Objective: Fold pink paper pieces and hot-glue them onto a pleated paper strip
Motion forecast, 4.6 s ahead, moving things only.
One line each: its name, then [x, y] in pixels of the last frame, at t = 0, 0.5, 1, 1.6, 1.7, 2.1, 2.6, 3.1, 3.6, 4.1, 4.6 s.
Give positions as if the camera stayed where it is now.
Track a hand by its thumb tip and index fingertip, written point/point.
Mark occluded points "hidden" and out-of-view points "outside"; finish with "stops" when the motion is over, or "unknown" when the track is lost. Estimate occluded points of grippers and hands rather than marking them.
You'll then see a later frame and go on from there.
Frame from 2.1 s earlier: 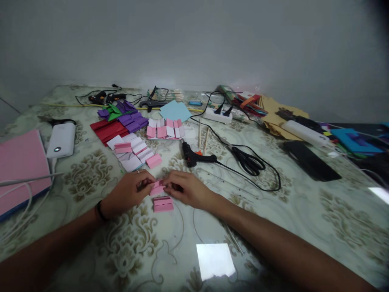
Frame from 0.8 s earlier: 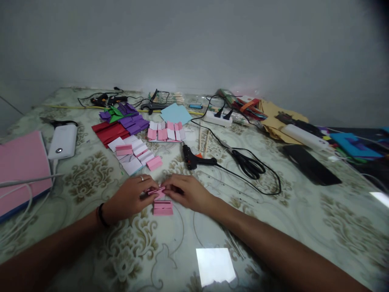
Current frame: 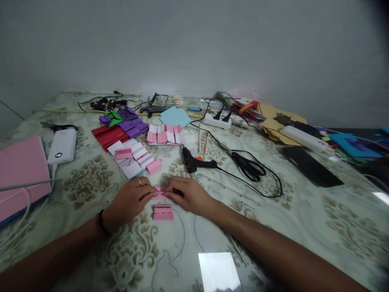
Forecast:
folded pink paper piece: [160, 194] [161, 200] [155, 190] [151, 180] stops
folded pink paper piece: [163, 213] [163, 213] [163, 213] [162, 200] [162, 200] [161, 196] [162, 199] [158, 197] [159, 193] [155, 188] [155, 188]
black hot glue gun: [191, 161] [191, 161] [191, 161] [191, 161] [191, 161] [191, 161] [191, 161] [191, 162] [198, 155] [191, 183] [182, 190]
left hand: [155, 192]/[158, 193] [158, 194]/[157, 199] [149, 188]/[149, 193] [155, 198]/[160, 196] [154, 197]/[160, 197] [155, 197]/[158, 193] [155, 197]/[159, 192] [148, 193]/[158, 195] [155, 200]/[159, 194] [152, 195]/[156, 185] [151, 193]/[156, 186]
right hand: [164, 195]/[166, 195] [163, 195]/[164, 197] [165, 203]/[167, 196] [167, 199]/[162, 198] [168, 197]/[162, 197] [164, 200]/[161, 191] [167, 193]/[164, 194] [199, 166]/[194, 157] [202, 163]/[199, 155] [181, 191]/[191, 191] [175, 198]/[183, 197]

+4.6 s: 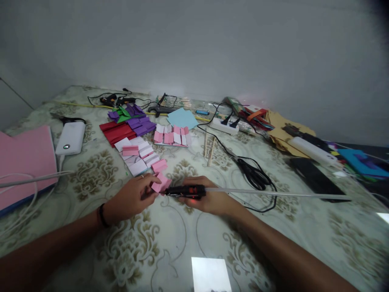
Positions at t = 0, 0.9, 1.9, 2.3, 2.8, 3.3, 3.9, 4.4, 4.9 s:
folded pink paper piece: [160, 187] [160, 188] [161, 184] [163, 188] [168, 205] [167, 205] [165, 203] [164, 201] [161, 199]
black hot glue gun: [187, 191] [188, 187] [189, 182] [197, 166] stops
left hand: [155, 191]/[160, 185] [153, 188]/[159, 186] [151, 188]/[158, 186] [153, 189]/[161, 189] [157, 199]/[165, 197] [162, 206]/[166, 204] [161, 198]/[162, 201] [162, 196]/[160, 198] [159, 196]/[159, 193]
right hand: [180, 199]/[187, 199] [184, 195]/[190, 196] [181, 186]/[190, 189] [205, 175]/[198, 167] [176, 190]/[173, 188] [170, 206]/[171, 203] [168, 201]/[170, 202] [168, 200]/[171, 203] [169, 206]/[161, 204]

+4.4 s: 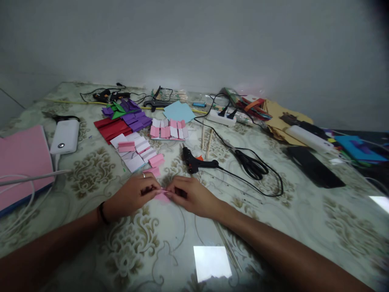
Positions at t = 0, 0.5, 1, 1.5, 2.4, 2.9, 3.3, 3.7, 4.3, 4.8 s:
right hand: [166, 194]/[169, 196] [167, 200]/[159, 197] [167, 196]/[164, 190] [168, 190]/[168, 191] [168, 190]/[165, 186] [170, 187]/[169, 190] [170, 189]/[167, 189] [169, 192]/[166, 191] [170, 194]/[168, 196] [168, 196]/[167, 196]

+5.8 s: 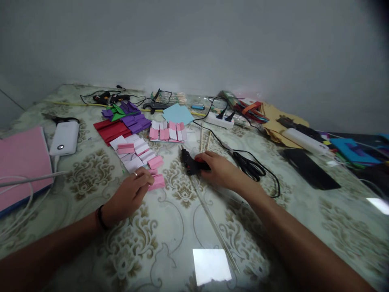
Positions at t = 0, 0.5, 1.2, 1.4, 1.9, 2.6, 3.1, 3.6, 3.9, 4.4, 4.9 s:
folded pink paper piece: [156, 182] [157, 182] [158, 180] [158, 180] [160, 182] [159, 182] [158, 182] [158, 181] [158, 182] [160, 187] [162, 191]
black hot glue gun: [191, 164] [203, 153] [185, 184] [185, 183] [185, 184] [185, 180] [186, 176] [186, 175] [185, 180] [194, 160] [194, 160]
right hand: [202, 171]/[194, 160] [196, 159]/[202, 162] [175, 194]/[184, 192] [175, 192]/[184, 192] [178, 191]/[188, 192] [180, 188]/[186, 189] [180, 184]/[184, 185] [179, 183]/[185, 184] [177, 189]/[187, 188] [197, 169]/[194, 163] [188, 172]/[185, 172]

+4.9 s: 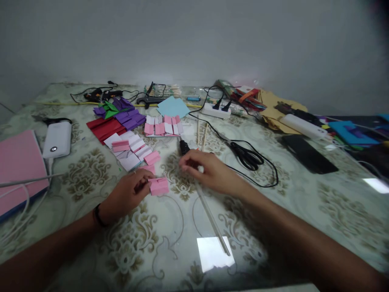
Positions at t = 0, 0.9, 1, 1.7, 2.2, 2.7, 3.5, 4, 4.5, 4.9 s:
left hand: [149, 183]/[152, 180] [150, 187]/[155, 191] [149, 188]/[156, 190] [155, 189]/[157, 188] [155, 191]/[157, 191] [155, 189]/[159, 188] [154, 187]/[157, 189] [154, 188]/[157, 190] [151, 182]/[152, 186] [154, 188]/[157, 190]
right hand: [184, 166]/[181, 167] [162, 195]/[166, 190] [163, 195]/[166, 190] [165, 189]/[166, 188] [164, 193]/[169, 192] [164, 190]/[164, 188] [163, 188]/[166, 187] stops

